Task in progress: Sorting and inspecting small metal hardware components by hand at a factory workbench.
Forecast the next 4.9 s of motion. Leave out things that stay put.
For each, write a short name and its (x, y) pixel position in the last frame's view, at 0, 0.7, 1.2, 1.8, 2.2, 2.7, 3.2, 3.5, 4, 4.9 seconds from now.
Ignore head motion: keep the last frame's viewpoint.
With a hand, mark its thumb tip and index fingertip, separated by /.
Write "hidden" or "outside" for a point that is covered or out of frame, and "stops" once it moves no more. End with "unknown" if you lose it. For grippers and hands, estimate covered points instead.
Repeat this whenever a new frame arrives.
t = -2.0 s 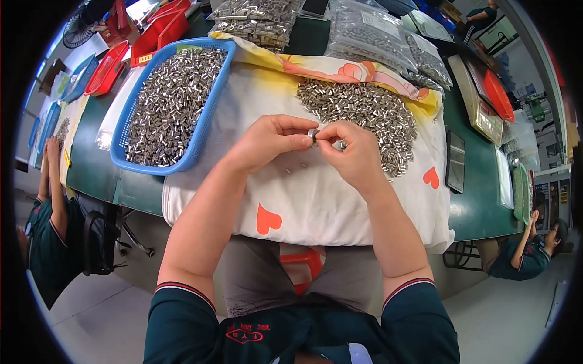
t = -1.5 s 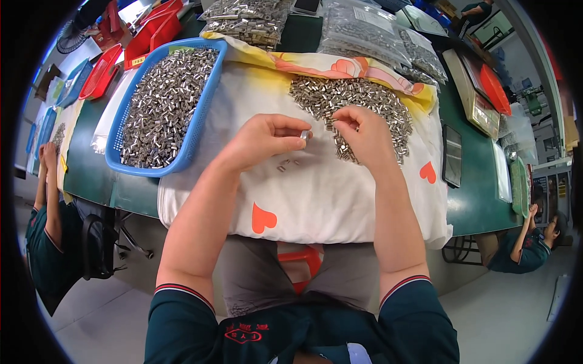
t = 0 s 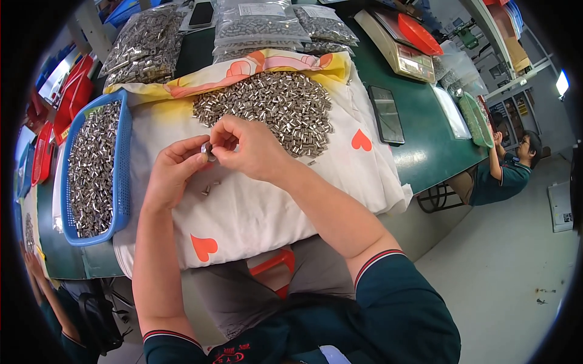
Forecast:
round metal ring gauge: (208, 151) (219, 152) (219, 148) (212, 149) (223, 149) stops
small metal sleeve: hidden (223, 139) (225, 190) stops
small metal sleeve: hidden hidden hidden (214, 152) (221, 183) stops
left hand: (202, 156)/(208, 138) (214, 158)/(219, 141) (213, 155)/(219, 138) (209, 155)/(213, 138) (218, 157)/(223, 142) (213, 151)/(217, 136) (218, 152)/(221, 138) stops
right hand: (218, 151)/(219, 143) (232, 145)/(229, 137) (239, 139)/(238, 134) (224, 149)/(221, 143) (246, 129)/(244, 124) (238, 139)/(238, 135) (231, 150)/(230, 145) (229, 149)/(227, 143) (245, 136)/(246, 135) (229, 149)/(228, 143)

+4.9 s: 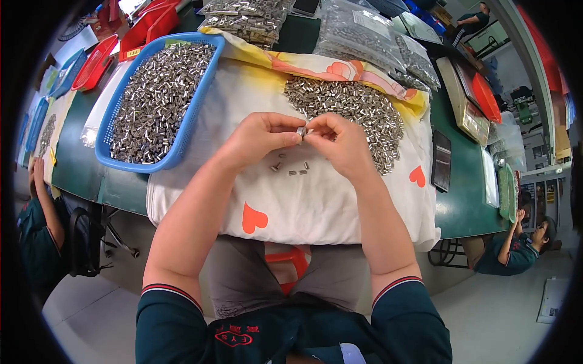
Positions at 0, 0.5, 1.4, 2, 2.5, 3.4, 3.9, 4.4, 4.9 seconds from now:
right hand: (311, 138)/(311, 131) (326, 129)/(326, 126) (313, 136)/(313, 130) (323, 131)/(324, 130) (313, 135)/(314, 130) (320, 129)/(320, 125) (322, 130)/(319, 130) (312, 135)/(307, 127) (312, 137)/(308, 124)

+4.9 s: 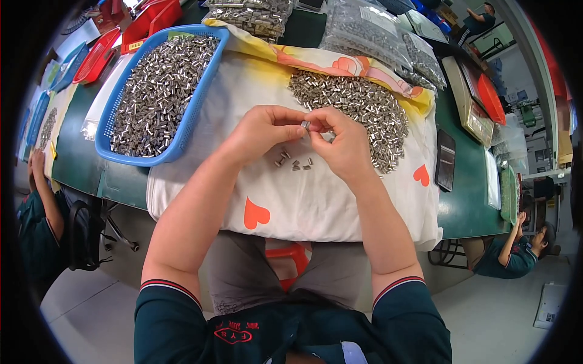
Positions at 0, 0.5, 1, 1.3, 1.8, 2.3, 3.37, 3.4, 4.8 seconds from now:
round metal ring gauge: (305, 126) (305, 122) (306, 124) (308, 128) (308, 126) (306, 121) (292, 125) (293, 123) (304, 128)
left hand: (302, 130)/(307, 121) (301, 120)/(305, 111) (303, 122)/(309, 114) (303, 133)/(308, 122) (301, 129)/(307, 118) (303, 124)/(306, 114) (285, 127)/(291, 115) (286, 124)/(292, 112) (299, 130)/(303, 120)
right hand: (316, 132)/(311, 119) (314, 126)/(315, 108) (316, 126)/(316, 110) (338, 116)/(338, 106) (324, 127)/(324, 125) (317, 127)/(315, 123) (318, 125)/(319, 125) (317, 124)/(318, 123) (341, 127)/(341, 124)

